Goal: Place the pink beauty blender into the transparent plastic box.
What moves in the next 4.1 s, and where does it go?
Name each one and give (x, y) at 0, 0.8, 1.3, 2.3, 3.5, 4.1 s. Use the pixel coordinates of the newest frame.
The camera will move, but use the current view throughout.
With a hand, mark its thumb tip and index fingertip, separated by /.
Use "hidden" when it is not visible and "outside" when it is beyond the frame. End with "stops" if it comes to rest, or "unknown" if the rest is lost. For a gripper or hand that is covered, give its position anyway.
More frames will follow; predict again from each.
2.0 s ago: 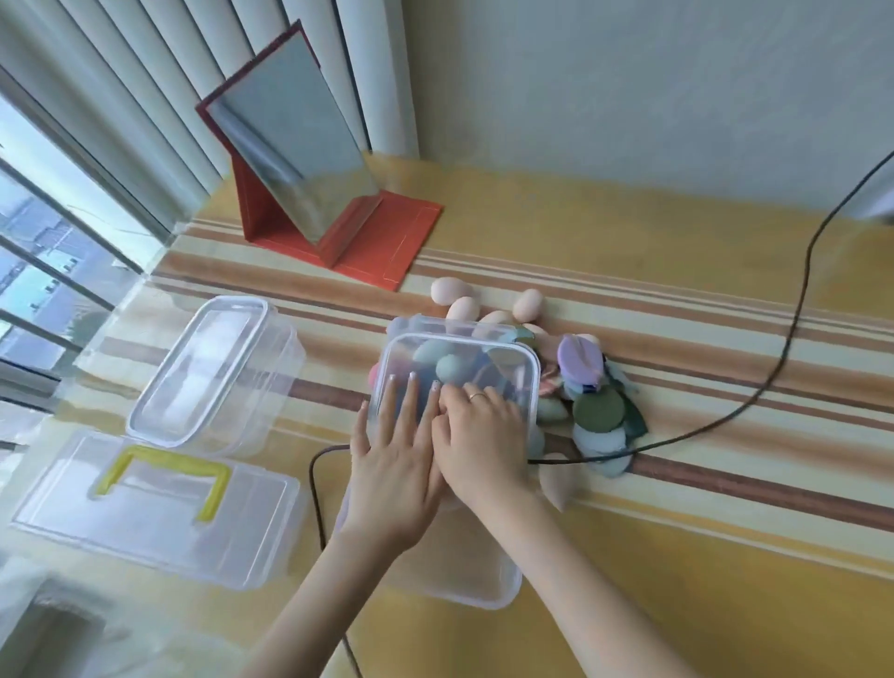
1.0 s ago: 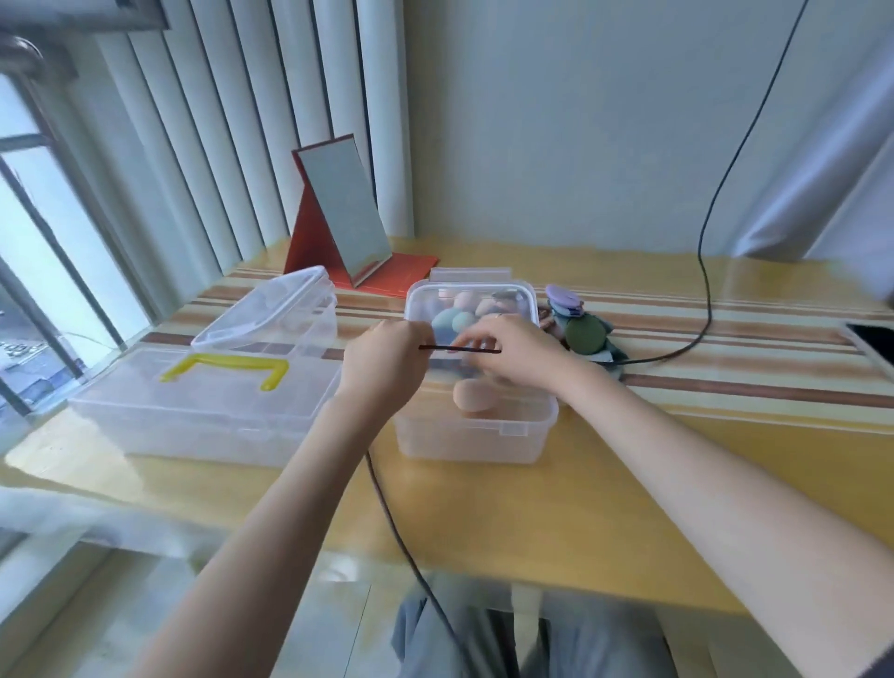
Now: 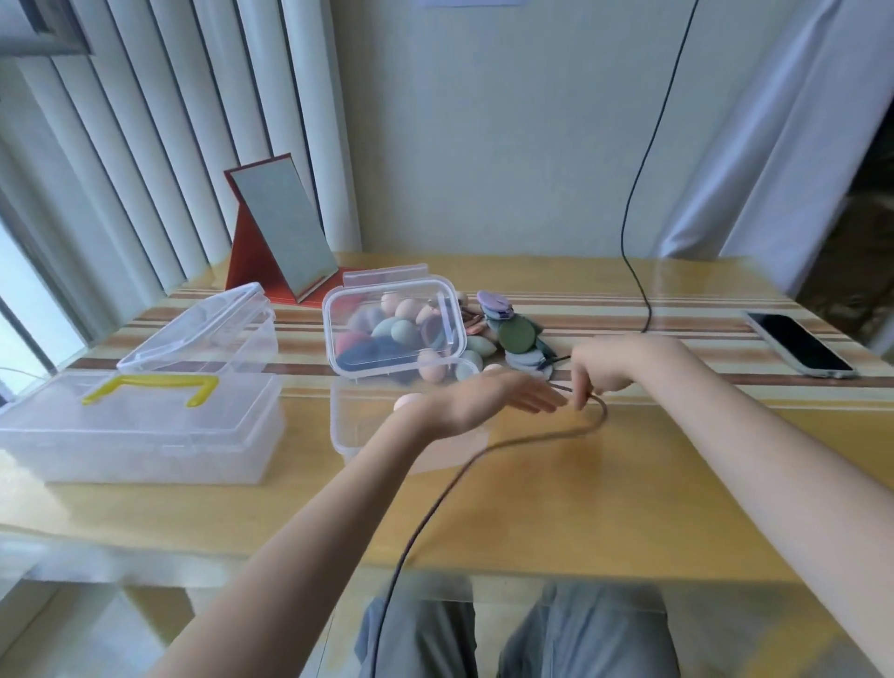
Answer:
transparent plastic box with hinged lid: (405, 391) (386, 385) (367, 393) stops
black cable: (587, 396) (525, 404) stops
pink beauty blender: (409, 404) (387, 394) hidden hidden hidden hidden
pink beauty blender: (494, 370) (500, 350) (401, 353) (370, 349) (283, 367) (327, 377)
pink beauty blender: (432, 366) (432, 366) (432, 366) (432, 366) (334, 391) hidden
left hand: (531, 377)/(558, 399) (444, 427)/(427, 413) (418, 398)/(403, 378) (387, 360)/(380, 338) (311, 363)/(294, 359) (347, 385)/(337, 381)
right hand: (602, 375)/(575, 408) (489, 358)/(488, 349) (389, 365)/(386, 356) (441, 356)/(424, 342) (334, 407)/(323, 374) (331, 399)/(326, 385)

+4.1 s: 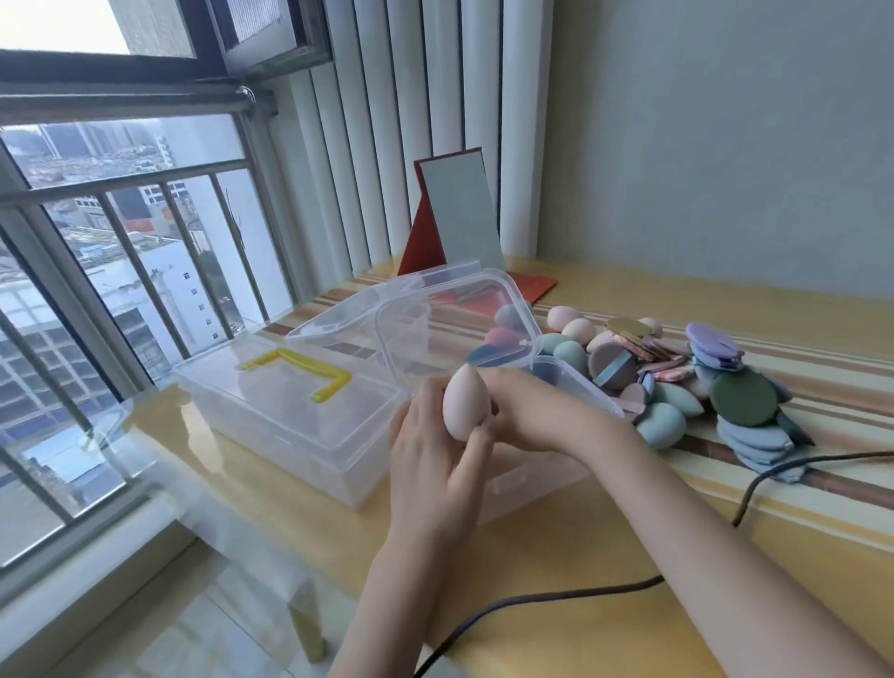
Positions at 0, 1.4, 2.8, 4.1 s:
pink beauty blender: (465, 401) (486, 421) (465, 418) (457, 454)
pink beauty blender: hidden (466, 452) (444, 449) (456, 492)
left hand: (488, 418)/(476, 409) (431, 408)/(457, 377) (438, 403)/(443, 403) (451, 437)/(454, 421)
right hand: (466, 423)/(463, 408) (474, 467)/(454, 425) (448, 457)/(438, 418) (474, 461)/(444, 453)

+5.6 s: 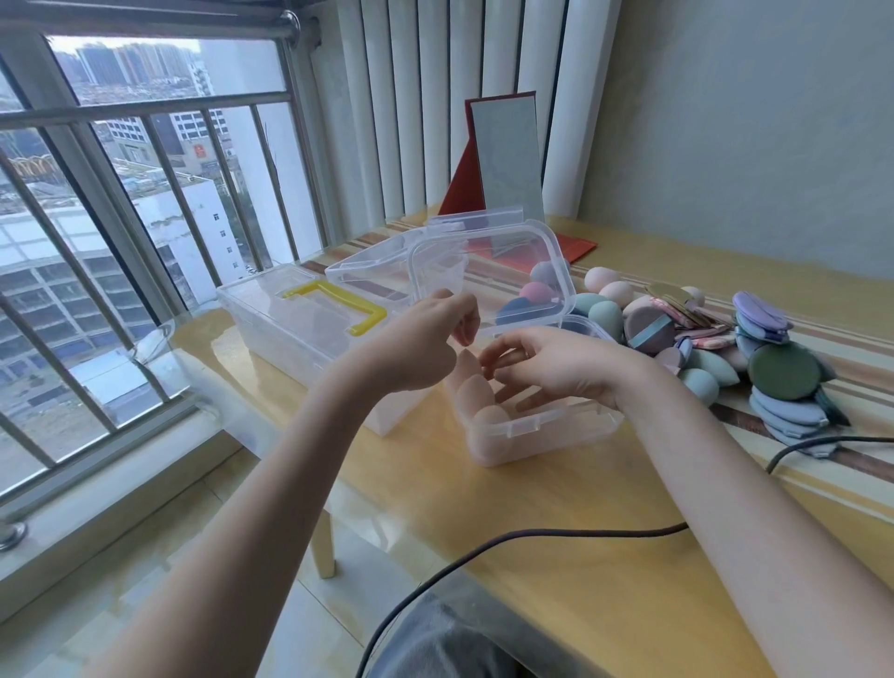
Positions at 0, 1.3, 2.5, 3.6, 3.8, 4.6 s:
pink beauty blender: (601, 280) (596, 278) (632, 291) (625, 301) (628, 298) (591, 204)
left hand: (434, 345)/(471, 337) (519, 305)/(534, 309) (528, 306)/(536, 317) (530, 307)/(535, 317) (530, 308)/(535, 317) (628, 238)/(578, 206)
right hand: (497, 375)/(475, 368) (597, 278)/(590, 261) (625, 297)/(632, 300) (609, 289)/(633, 300) (610, 286)/(633, 302) (625, 180)/(575, 206)

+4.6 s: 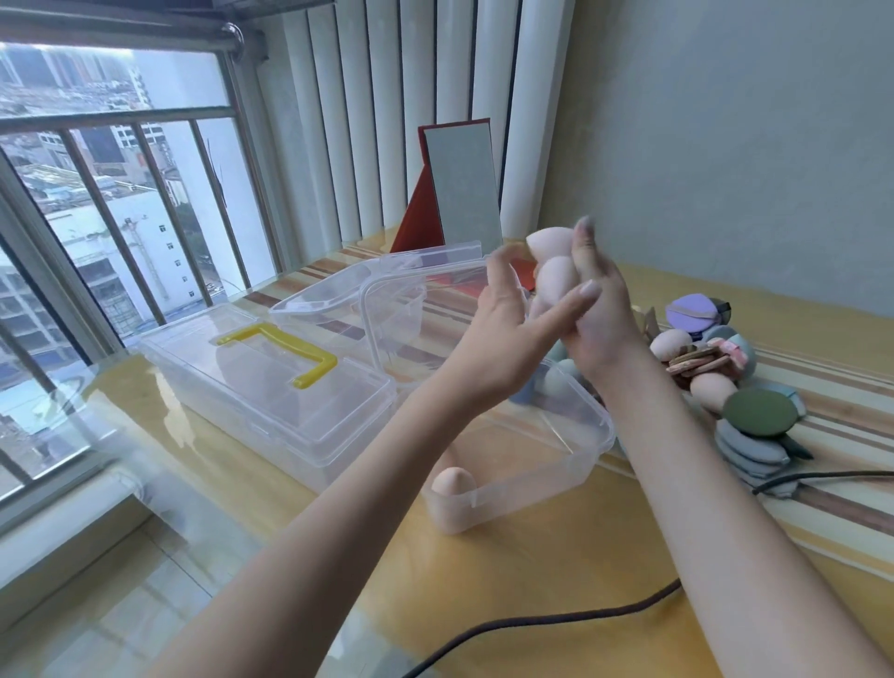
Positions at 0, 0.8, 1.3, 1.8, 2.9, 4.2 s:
pink beauty blender: (555, 280) (495, 386) (465, 414) (468, 420) (469, 423) hidden
pink beauty blender: (550, 243) (416, 286) (452, 332) (472, 355) (503, 413) (477, 439)
left hand: (591, 286)/(538, 248) (442, 266)/(425, 274) (491, 327)/(465, 310) (504, 359)/(467, 343) (463, 400)/(476, 347) (497, 396)/(482, 369)
right hand: (584, 220)/(535, 243) (494, 396)/(480, 365) (473, 409)/(462, 387) (477, 413)/(470, 390) (516, 425)/(483, 396) (490, 446)/(482, 429)

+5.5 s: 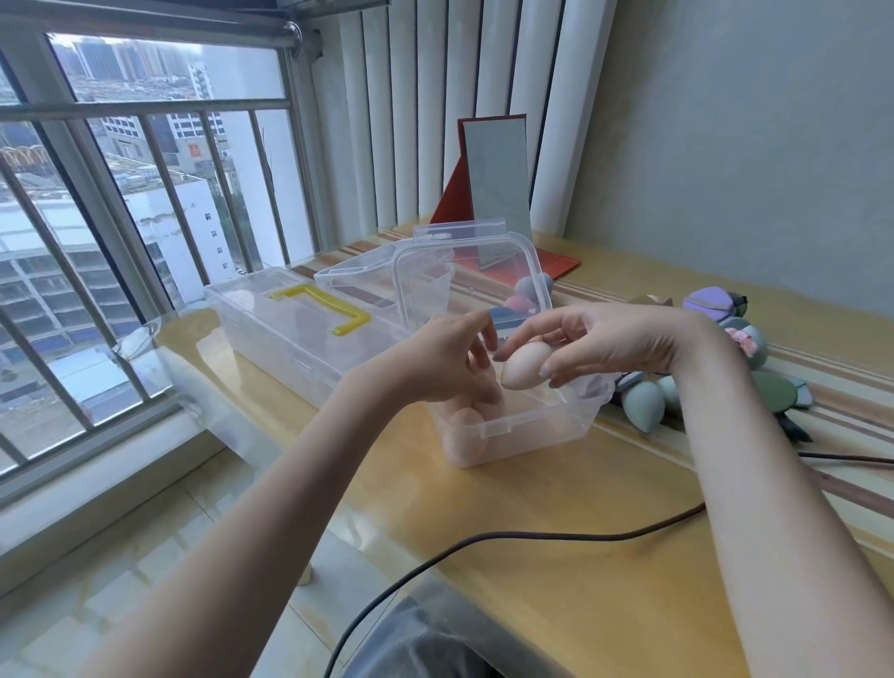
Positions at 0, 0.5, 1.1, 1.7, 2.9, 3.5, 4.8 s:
pink beauty blender: (527, 365) (520, 385) (508, 416) (514, 423) stops
left hand: (501, 395)/(497, 349) (493, 386)/(495, 360) (479, 385)/(487, 370) (480, 337)/(496, 340) (463, 321)/(488, 319) (500, 295)/(521, 300) (481, 351)/(481, 354)
right hand: (541, 381)/(500, 361) (527, 406)/(496, 381) (521, 428)/(496, 408) (523, 400)/(511, 384) (517, 358)/(500, 370) (717, 346)/(702, 347) (506, 399)/(494, 371)

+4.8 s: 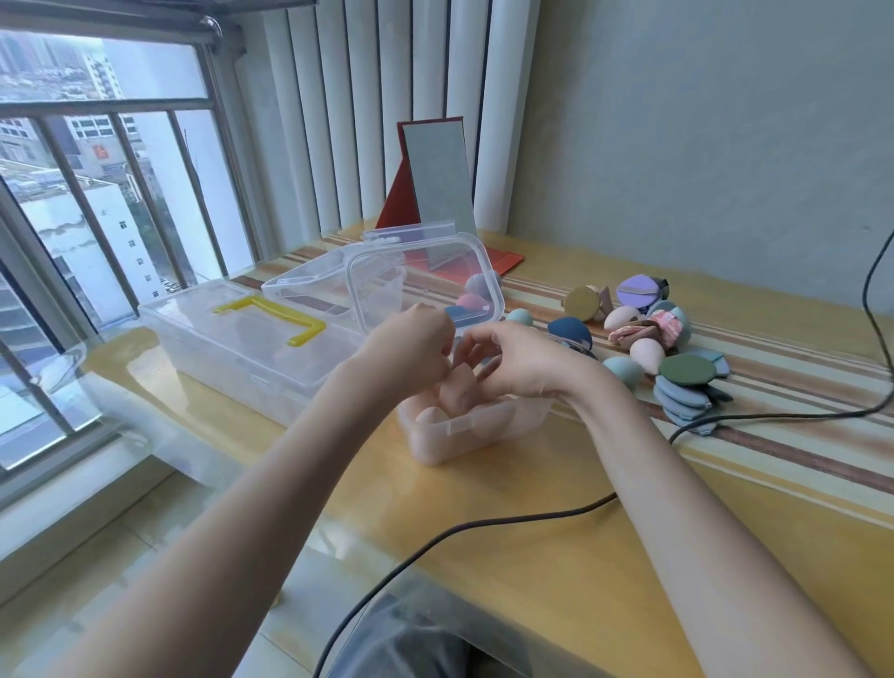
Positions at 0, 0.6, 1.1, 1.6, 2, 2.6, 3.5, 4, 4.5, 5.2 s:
pink beauty blender: (647, 355) (647, 355) (647, 355) (647, 355) (647, 355) (647, 355) (658, 318) (639, 334) (625, 317) (632, 315)
left hand: (439, 351)/(439, 353) (449, 372)/(435, 360) (450, 384)/(464, 374) (443, 374)/(443, 369) (436, 363)/(456, 365) (414, 334)/(457, 326) (660, 367)/(656, 348) (646, 336)/(633, 348) (636, 324)/(624, 299) (644, 317)/(635, 320)
right hand: (467, 395)/(453, 369) (457, 391)/(440, 380) (457, 399)/(485, 401) (464, 407)/(454, 391) (457, 365)/(472, 374) (496, 343)/(475, 351) (654, 309)/(668, 310) (626, 274)/(622, 288) (630, 314)/(616, 315) (620, 264)/(609, 250)

